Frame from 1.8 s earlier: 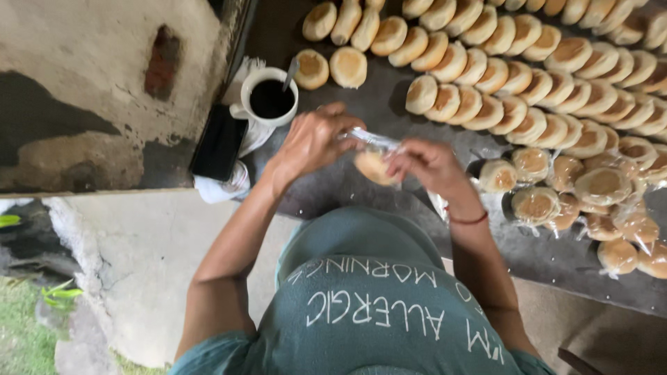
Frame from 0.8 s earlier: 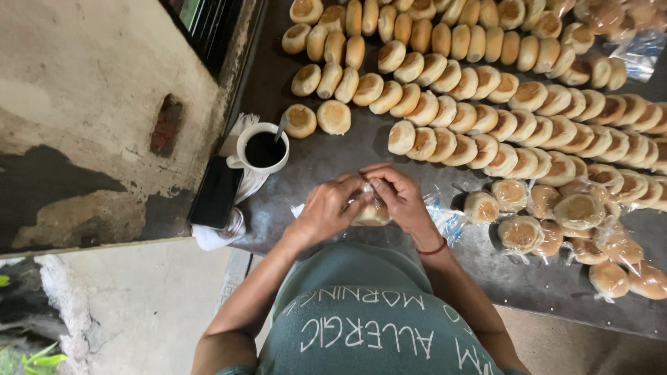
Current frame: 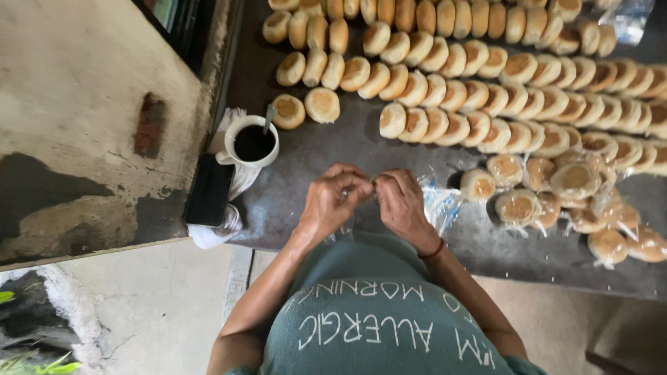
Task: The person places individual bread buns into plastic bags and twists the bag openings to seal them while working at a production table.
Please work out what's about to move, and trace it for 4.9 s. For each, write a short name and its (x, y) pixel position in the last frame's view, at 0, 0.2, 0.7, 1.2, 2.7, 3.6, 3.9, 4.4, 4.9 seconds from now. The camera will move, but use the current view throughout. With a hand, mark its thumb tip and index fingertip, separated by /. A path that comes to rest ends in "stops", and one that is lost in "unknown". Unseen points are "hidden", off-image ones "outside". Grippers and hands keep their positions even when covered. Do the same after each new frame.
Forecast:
round bread bun: (391, 187) (399, 184) outside stops
round bread bun: (322, 105) (322, 105) (322, 105) (322, 105) (316, 112) (335, 180) (354, 216) (349, 174) (360, 215)
small clear plastic bag: (369, 192) (403, 182) outside outside stops
small clear plastic bag: hidden (355, 221) (399, 193) (382, 179) (319, 199) (336, 174) (354, 201) (352, 179) (361, 210)
left hand: (366, 190)/(367, 182) (382, 184)/(380, 176) (415, 174)/(414, 167) (371, 162)/(372, 161) (302, 190)/(312, 176) (307, 189)/(314, 158) (315, 195)/(316, 184) (329, 187)/(323, 186) (348, 195)/(348, 186)
right hand: (378, 185)/(379, 182) (433, 192)/(432, 185) (430, 195)/(432, 174) (426, 179)/(421, 181) (312, 110)/(329, 102) (333, 195)/(329, 174) (353, 193)/(350, 196) (358, 197)/(356, 193) (365, 187)/(361, 185)

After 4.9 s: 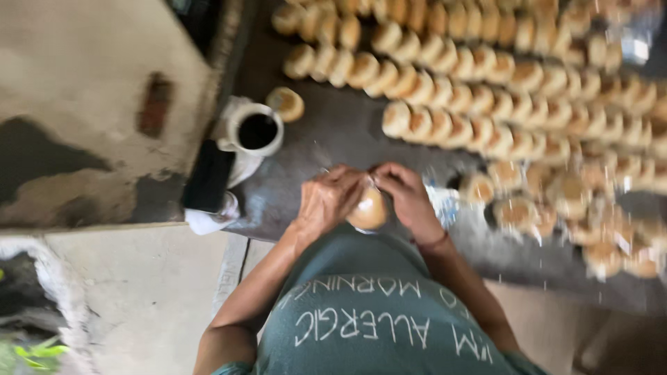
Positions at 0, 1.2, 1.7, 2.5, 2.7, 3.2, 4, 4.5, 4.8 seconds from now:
round bread bun: (367, 209) (502, 203) stops
round bread bun: (285, 104) (285, 104) (285, 104) (285, 104) (285, 104) (297, 93) (345, 156) (339, 174) (346, 192)
small clear plastic bag: (367, 204) (502, 203) stops
small clear plastic bag: hidden (404, 194) (369, 207) (345, 165) (324, 142) (296, 144) (327, 167) (337, 173) (344, 183)
left hand: (361, 186)/(362, 177) (408, 185)/(418, 154) (364, 187)/(363, 131) (353, 171)/(352, 167) (312, 147)/(305, 133) (304, 159)/(307, 147) (336, 181)/(324, 146) (330, 186)/(334, 151) (325, 184)/(335, 162)
right hand: (376, 180)/(373, 178) (434, 199)/(440, 180) (390, 182)/(388, 171) (358, 175)/(367, 165) (341, 131)/(342, 129) (296, 104)/(294, 82) (353, 155)/(357, 131) (342, 187)/(338, 158) (359, 200)/(361, 194)

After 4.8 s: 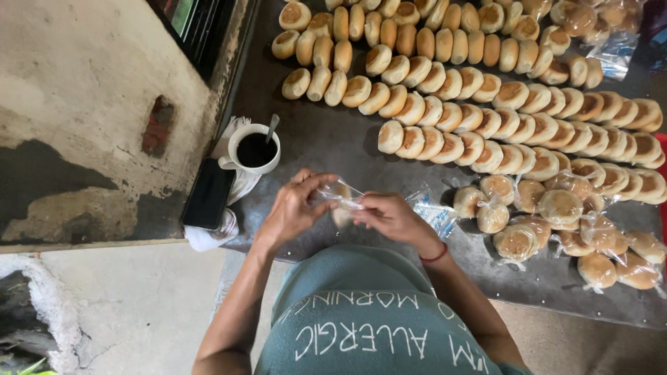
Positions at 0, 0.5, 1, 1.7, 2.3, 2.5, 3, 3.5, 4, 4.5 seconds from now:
round bread bun: (343, 207) (349, 215) (378, 221) (435, 230) (598, 209) (616, 218) stops
small clear plastic bag: (342, 199) (350, 209) (375, 214) (438, 228) (598, 209) (616, 218) stops
blue-printed plastic wrapper: (434, 217) (434, 217) (434, 217) (434, 217) (419, 221) (419, 229) (434, 240) (396, 205) (260, 165) (135, 108)
stack of clear plastic bags: hidden hidden hidden hidden (439, 234) (438, 240) (438, 252) (396, 214) (261, 205) (244, 206)
left hand: (323, 200)/(332, 178) (340, 186)/(337, 184) (362, 211)/(365, 209) (428, 212)/(425, 211) (416, 206)/(406, 198) (398, 207)/(408, 201) (418, 228)/(424, 222) (363, 203)/(368, 190) (251, 205)/(244, 200) (253, 205)/(248, 195)
right hand: (356, 215)/(358, 209) (372, 194)/(370, 193) (368, 195)/(365, 190) (432, 220)/(436, 211) (518, 236)/(517, 229) (442, 243)/(442, 239) (434, 244)/(444, 237) (416, 204)/(410, 206) (300, 134)/(292, 132) (141, 136)/(124, 116)

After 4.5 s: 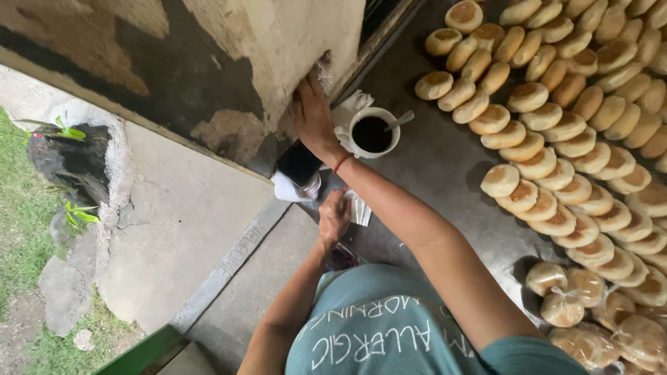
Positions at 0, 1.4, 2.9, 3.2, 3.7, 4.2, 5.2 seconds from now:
round bread bun: (499, 180) (499, 180) (512, 191) (506, 219) (522, 279) (511, 312) (524, 326)
small clear plastic bag: hidden hidden (495, 239) (476, 232) (550, 289) (537, 316) (535, 331)
blue-printed plastic wrapper: (321, 76) (332, 97) stops
stack of clear plastic bags: (356, 208) (508, 263) (496, 277) stops
left hand: (347, 199)/(348, 187) (466, 223)/(479, 234) (471, 247)/(485, 248) (469, 245)/(475, 227) (512, 282)/(551, 265) (513, 280)/(519, 275) (532, 302)/(553, 297)
right hand: (297, 96)/(294, 70) (507, 262)/(525, 243) (506, 199)/(505, 180) (521, 223)/(527, 209) (508, 280)/(524, 265) (537, 308)/(531, 305) (543, 299)/(540, 293)

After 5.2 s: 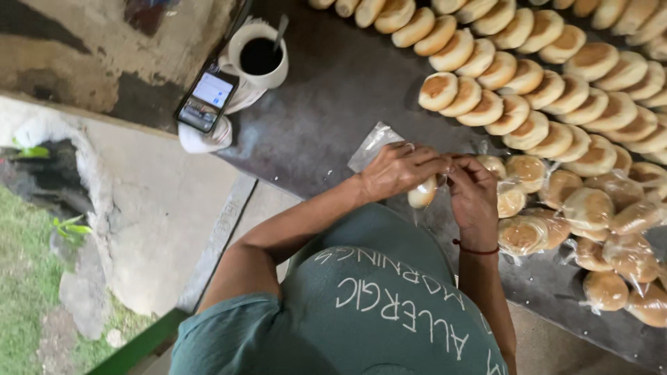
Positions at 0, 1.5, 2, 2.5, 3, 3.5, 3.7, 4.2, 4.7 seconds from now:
round bread bun: (421, 192) (463, 165) stops
round bread bun: (438, 91) (438, 91) (438, 91) (438, 91) (452, 85) (418, 107) (418, 121) (419, 130) (466, 132)
small clear plastic bag: (423, 190) (463, 165) stops
small clear plastic bag: hidden (380, 134) (429, 162) (432, 123) (401, 117) (398, 128) (421, 104) (422, 130) (480, 126)
left hand: (432, 169)/(447, 156) (370, 128)/(372, 123) (427, 155)/(428, 155) (421, 141)/(421, 145) (388, 117)/(386, 111) (396, 129)/(401, 97) (394, 132)/(403, 96) (400, 135)/(428, 104) (423, 135)/(424, 132)
right hand: (451, 167)/(447, 162) (433, 167)/(436, 165) (426, 158)/(434, 139) (439, 143)/(447, 141) (433, 111)/(433, 82) (416, 110)/(427, 89) (410, 134)/(430, 104) (423, 151)/(428, 144) (472, 147)/(472, 140)

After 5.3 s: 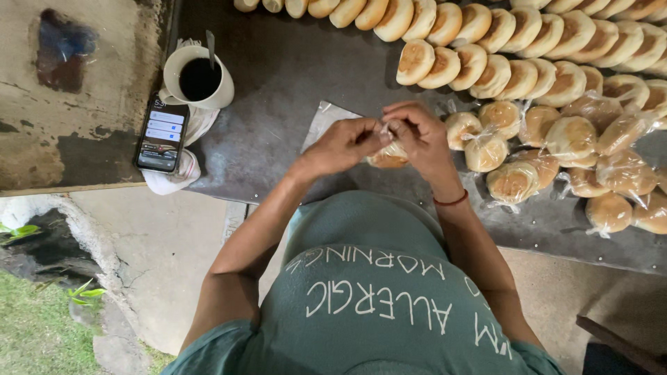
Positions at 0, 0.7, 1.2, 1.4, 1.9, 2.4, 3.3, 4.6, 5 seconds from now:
round bread bun: (389, 152) (382, 141) (495, 112) (469, 108) stops
round bread bun: (415, 63) (415, 63) (415, 63) (415, 63) (415, 63) (415, 63) (412, 65) (382, 176) (404, 156)
small clear plastic bag: (389, 147) (382, 141) (495, 112) (469, 108) stops
small clear plastic bag: hidden hidden hidden (335, 128) (340, 116) (369, 128) (348, 95) (383, 156) (402, 147)
left hand: (383, 139)/(383, 143) (380, 124)/(382, 123) (319, 123)/(317, 120) (317, 118)/(316, 115) (334, 116)/(333, 115) (372, 118)/(372, 125) (344, 96)/(343, 96) (370, 133)/(372, 120) (386, 109)/(385, 97)
right hand: (391, 124)/(387, 120) (389, 126)/(391, 117) (482, 127)/(482, 132) (441, 129)/(441, 128) (403, 135)/(403, 134) (374, 129)/(380, 123) (411, 72)/(428, 53) (404, 141)/(399, 139) (435, 123)/(435, 107)

